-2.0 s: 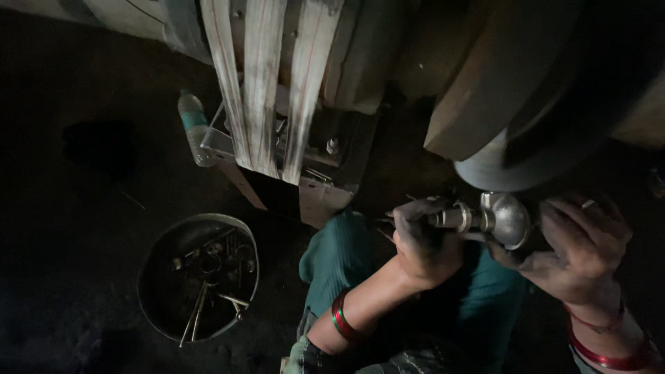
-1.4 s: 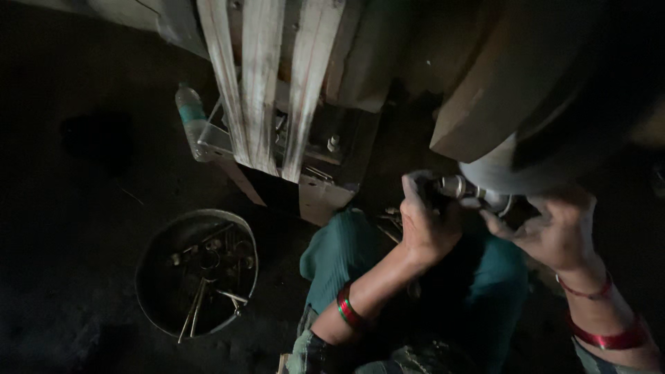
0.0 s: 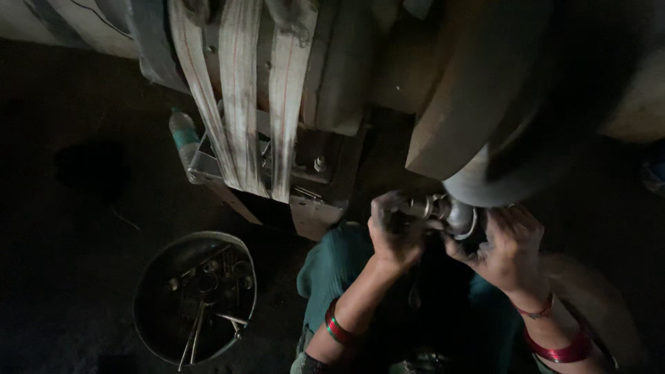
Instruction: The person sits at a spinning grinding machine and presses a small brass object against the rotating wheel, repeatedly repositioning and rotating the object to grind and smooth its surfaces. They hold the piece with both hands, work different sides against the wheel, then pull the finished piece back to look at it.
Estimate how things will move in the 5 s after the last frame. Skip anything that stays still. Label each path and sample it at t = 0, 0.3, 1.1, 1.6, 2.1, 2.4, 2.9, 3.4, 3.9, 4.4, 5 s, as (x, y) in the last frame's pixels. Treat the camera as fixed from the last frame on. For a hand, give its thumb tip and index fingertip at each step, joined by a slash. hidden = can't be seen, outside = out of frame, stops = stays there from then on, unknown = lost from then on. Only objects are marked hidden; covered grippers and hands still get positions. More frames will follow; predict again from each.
small bell-shaped brass fitting with stem: (442, 212) (458, 198) (463, 201) (465, 200) (465, 196) (461, 191) (460, 208) (462, 200) (455, 210) (460, 200) (446, 213)
left hand: (425, 213)/(402, 193) (454, 201)/(425, 176) (440, 199)/(423, 180) (439, 199)/(425, 178) (439, 198)/(424, 178) (443, 194)/(423, 177) (429, 208)/(417, 184) (454, 207)/(434, 182) (447, 218)/(424, 195) (448, 203)/(434, 183) (433, 218)/(415, 193)
right hand: (443, 234)/(470, 207) (461, 221)/(484, 210) (470, 221)/(497, 204) (475, 223)/(496, 197) (484, 222)/(485, 194) (505, 189)/(493, 190) (472, 247)/(482, 207) (465, 227)/(505, 214) (454, 228)/(497, 192) (457, 221)/(491, 207) (447, 236)/(481, 209)

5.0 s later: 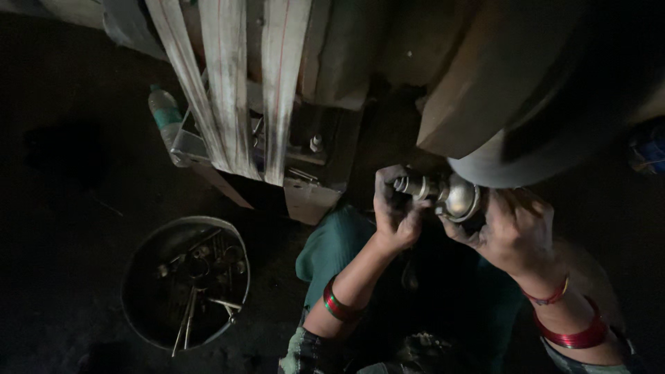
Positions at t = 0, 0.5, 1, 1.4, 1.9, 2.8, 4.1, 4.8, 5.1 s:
small bell-shaped brass fitting with stem: (442, 193) (442, 178) (435, 188) (444, 179) (461, 193) (455, 173) (451, 182) (449, 173) (446, 178)
left hand: (428, 199)/(411, 173) (430, 181)/(415, 160) (423, 193)/(403, 171) (432, 180)/(416, 161) (433, 191)/(427, 166) (437, 166)/(428, 146) (426, 180)/(411, 155) (422, 171)/(406, 149) (419, 175)/(404, 155)
right hand: (442, 216)/(478, 189) (445, 205)/(480, 201) (431, 210)/(478, 188) (443, 206)/(472, 190) (459, 216)/(501, 199) (461, 201)/(486, 192) (451, 211)/(479, 197) (450, 199)/(477, 177) (445, 204)/(486, 185)

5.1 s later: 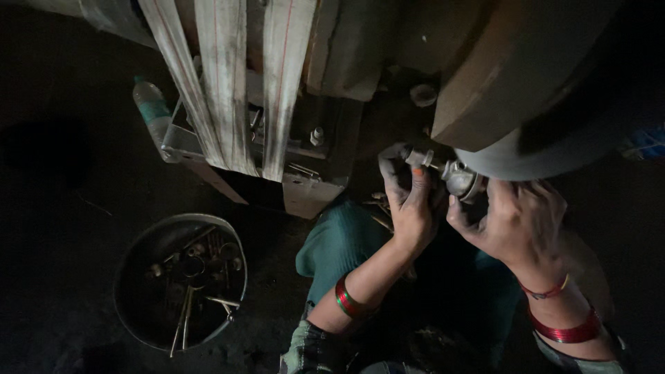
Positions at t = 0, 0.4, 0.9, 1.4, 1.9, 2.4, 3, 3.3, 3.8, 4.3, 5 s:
small bell-shaped brass fitting with stem: (448, 172) (443, 183) (450, 165) (442, 173) (450, 169) (450, 187) (473, 191) (477, 183) (481, 190) (475, 178) (459, 184)
left hand: (420, 169)/(404, 149) (417, 186)/(398, 160) (423, 164)/(393, 140) (418, 171)/(392, 148) (423, 162)/(413, 146) (430, 197)/(416, 172) (457, 203)/(439, 178) (469, 189)/(444, 171) (458, 199)/(441, 180) (458, 185)/(440, 162) (447, 174)/(427, 166)
right hand: (448, 199)/(488, 178) (446, 213)/(473, 185) (448, 193)/(468, 168) (440, 200)/(461, 182) (450, 195)/(466, 177) (451, 217)/(487, 159) (472, 208)/(505, 157) (477, 195)/(504, 158) (475, 199)/(506, 162) (479, 196)/(503, 162) (457, 212)/(499, 166)

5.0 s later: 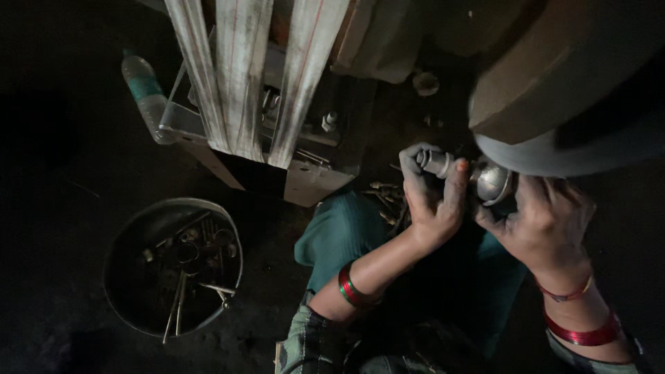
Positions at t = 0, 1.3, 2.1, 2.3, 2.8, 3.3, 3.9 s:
small bell-shaped brass fitting with stem: (472, 175) (467, 162) (464, 167) (466, 163) (468, 174) (485, 175) (479, 158)
left hand: (460, 164)/(440, 155) (459, 154)/(439, 137) (454, 158)/(435, 142) (455, 155)/(438, 137) (452, 170)/(433, 148) (463, 168)/(438, 132) (459, 155)/(437, 129)
right hand: (468, 203)/(512, 158) (478, 190)/(485, 161) (464, 196)/(482, 173) (469, 190)/(477, 173) (467, 203)/(498, 172) (485, 204)/(509, 193) (496, 191)/(501, 171)

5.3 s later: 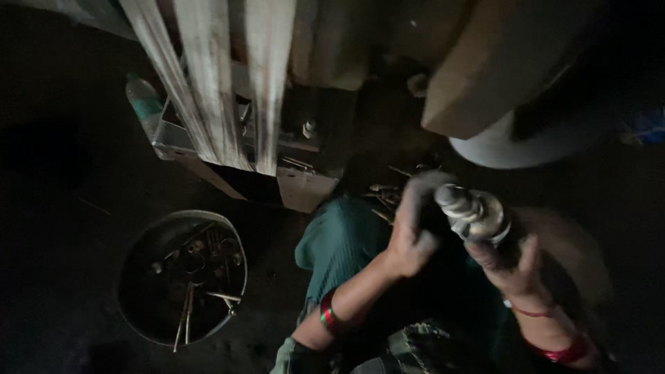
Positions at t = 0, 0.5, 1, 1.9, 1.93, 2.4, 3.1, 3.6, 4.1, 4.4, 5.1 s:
small bell-shaped brass fitting with stem: (473, 213) (479, 248) (436, 249) (451, 243) (452, 241) (449, 216) (447, 179) (446, 181) (438, 182) (436, 181) (424, 175)
left hand: (444, 233)/(435, 184) (482, 298)/(463, 237) (458, 293)/(442, 241) (454, 272)/(433, 218) (451, 268)/(430, 218) (439, 235)/(418, 202) (423, 203)/(404, 170) (428, 196)/(404, 173) (415, 199)/(396, 166) (401, 198)/(387, 161) (399, 183)/(391, 144)
right hand: (470, 242)/(478, 212) (465, 273)/(456, 249) (443, 287)/(433, 268) (471, 241)/(478, 226) (473, 240)/(479, 225) (486, 231)/(495, 207) (490, 188)/(490, 172) (491, 184)/(492, 167) (485, 192)/(490, 174) (479, 195)/(491, 178) (456, 195)/(476, 177)

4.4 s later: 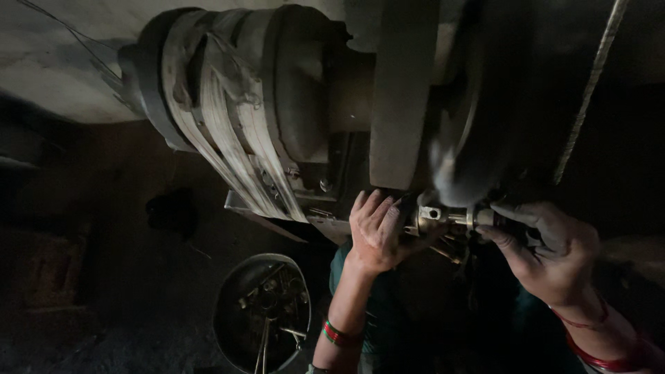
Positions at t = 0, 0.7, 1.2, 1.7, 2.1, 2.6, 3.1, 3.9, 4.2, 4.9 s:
small bell-shaped brass fitting with stem: (449, 216) (439, 211) (439, 208) (439, 212) (439, 212) (440, 208) (437, 202) (441, 214) (438, 213) (438, 203)
left hand: (424, 233)/(402, 200) (420, 220)/(405, 184) (421, 218)/(406, 187) (416, 223)/(403, 190) (408, 221)/(400, 192) (407, 212)/(403, 197) (413, 217)/(405, 188) (417, 220)/(404, 188) (419, 220)/(401, 188) (427, 218)/(411, 181)
right hand: (490, 227)/(498, 209) (471, 228)/(489, 209) (473, 225)/(513, 202) (472, 228)/(496, 205) (476, 216)/(487, 209) (471, 204)/(483, 196) (472, 200)/(482, 188) (475, 233)/(494, 219) (472, 232)/(490, 218) (477, 216)/(486, 203)

